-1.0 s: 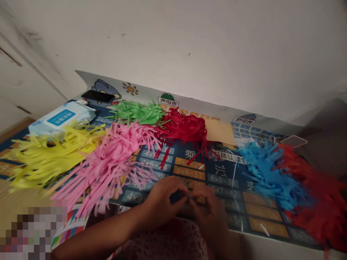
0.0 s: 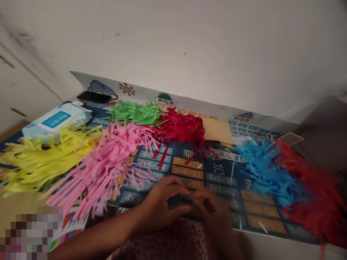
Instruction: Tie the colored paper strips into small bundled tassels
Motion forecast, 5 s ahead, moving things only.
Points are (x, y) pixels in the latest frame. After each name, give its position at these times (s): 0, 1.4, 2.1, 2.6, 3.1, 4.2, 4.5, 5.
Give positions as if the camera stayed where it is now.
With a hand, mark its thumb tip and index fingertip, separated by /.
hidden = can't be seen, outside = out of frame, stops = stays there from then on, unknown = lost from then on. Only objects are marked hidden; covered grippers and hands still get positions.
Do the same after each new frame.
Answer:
blue paper tassel: (178, 201) (172, 221) (179, 205) (182, 215) (181, 210) (168, 212) (167, 216) (157, 205)
thin white string: (233, 173) (233, 173) (233, 173) (233, 173) (233, 171) (184, 184) (182, 185) (224, 186)
left hand: (189, 203)/(189, 197) (194, 203)/(190, 200) (193, 202)/(193, 202) (189, 206)/(189, 209) (194, 194)/(192, 192) (180, 185)/(176, 182) (182, 190)/(174, 186) (181, 233)/(184, 232)
right hand: (194, 198)/(193, 202) (194, 198)/(194, 202) (198, 200)/(196, 203) (226, 161)/(225, 159) (232, 152)/(230, 153) (187, 188)/(184, 194) (186, 190)/(183, 190) unknown

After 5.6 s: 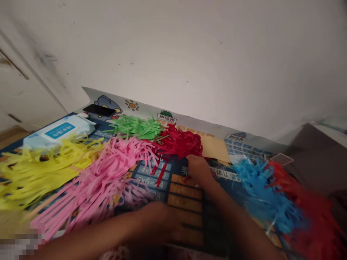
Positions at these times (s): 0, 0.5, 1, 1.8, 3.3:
left hand: (171, 237)/(170, 244) (177, 155)/(175, 152) (177, 149)/(174, 152) (180, 148)/(177, 150) (186, 141)/(189, 140)
right hand: (192, 161)/(188, 158) (202, 142)/(201, 136) (189, 152)/(186, 150) (190, 150)/(190, 151) (186, 146)/(185, 146)

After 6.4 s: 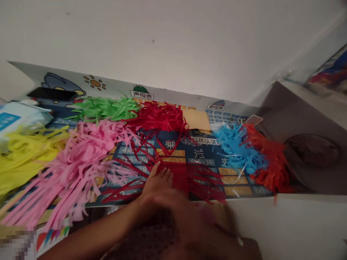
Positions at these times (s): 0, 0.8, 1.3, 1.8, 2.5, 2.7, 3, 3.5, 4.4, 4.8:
red fringed paper sheet: (175, 179) (170, 170) (170, 170) (174, 169) (174, 167) (174, 167) (173, 168) (172, 167) (173, 166) (175, 161)
left hand: (168, 185)/(172, 178) (161, 164)/(157, 169) (160, 163)/(159, 163) (168, 178)/(167, 170) (168, 176)/(168, 168) (169, 174)/(169, 168) (166, 171)/(166, 169) (162, 169)/(163, 169) (162, 163)/(165, 164) (167, 165)/(167, 164)
right hand: (161, 229)/(164, 197) (180, 166)/(180, 169) (180, 164)/(181, 168) (184, 171)/(182, 173) (183, 171)/(179, 168) (183, 171)/(178, 166) (182, 168)/(179, 169) (183, 167)/(182, 170) (183, 167)/(183, 167) (182, 161)/(182, 162)

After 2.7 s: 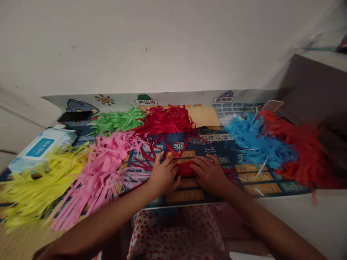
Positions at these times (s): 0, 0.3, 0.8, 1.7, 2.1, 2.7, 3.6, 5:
left hand: (181, 176)/(180, 170) (178, 173)/(178, 171) (173, 172)/(174, 171) (173, 166)/(176, 167) (178, 167)/(178, 166) (173, 169)/(171, 171) (176, 170)/(179, 170) (177, 161)/(179, 165)
right hand: (195, 172)/(189, 167) (193, 169)/(191, 170) (194, 168)/(194, 171) (195, 168)/(194, 168) (192, 162)/(192, 163) (194, 166)/(196, 169) (192, 169)/(191, 171) (186, 165)/(187, 166)

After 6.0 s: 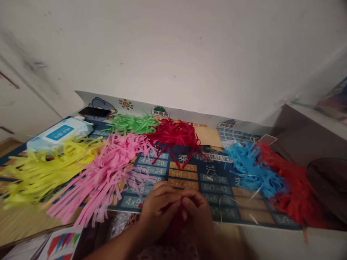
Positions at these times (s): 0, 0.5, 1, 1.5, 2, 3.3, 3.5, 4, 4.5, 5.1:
red fringed paper sheet: (176, 220) (173, 196) (168, 206) (166, 206) (168, 204) (174, 204) (180, 204) (185, 195) (185, 188) (190, 203)
left hand: (180, 200)/(184, 202) (167, 181)/(170, 190) (172, 184)/(176, 188) (172, 187)/(175, 189) (173, 190)/(177, 193) (176, 197)/(179, 198) (178, 198)/(181, 198) (185, 194)/(188, 196) (184, 190)/(184, 194) (189, 198)/(192, 202)
right hand: (182, 198)/(182, 197) (218, 160)/(216, 159) (221, 162)/(219, 160) (178, 189)/(178, 187) (179, 192)/(178, 191) (183, 197)/(180, 198) (184, 197)/(182, 200) (190, 194)/(188, 197) (188, 192)/(186, 194) (255, 172)/(254, 173)

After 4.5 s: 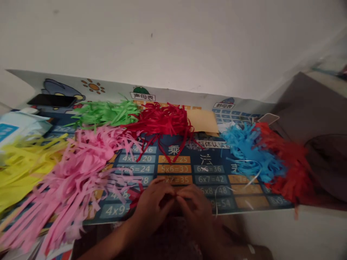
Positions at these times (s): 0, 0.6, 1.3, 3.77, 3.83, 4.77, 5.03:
red fringed paper sheet: (171, 202) (175, 223) (144, 235) (115, 242) stops
pink fringed paper sheet: (80, 168) (80, 168) (80, 168) (88, 165) (90, 164) (85, 161) (78, 152)
thin white string: (253, 179) (249, 177) (184, 188) hidden hidden hidden hidden
left hand: (173, 195)/(173, 199) (178, 208)/(182, 211) (152, 199)/(151, 196) (88, 171)/(89, 175) (87, 170)/(88, 174) (82, 163)/(84, 160) (65, 148)/(72, 145)
right hand: (177, 197)/(175, 200) (253, 159)/(250, 159) (168, 199)/(167, 203) (128, 181)/(124, 175) (125, 181)/(120, 176) (89, 185)/(93, 167) (79, 192)/(90, 173)

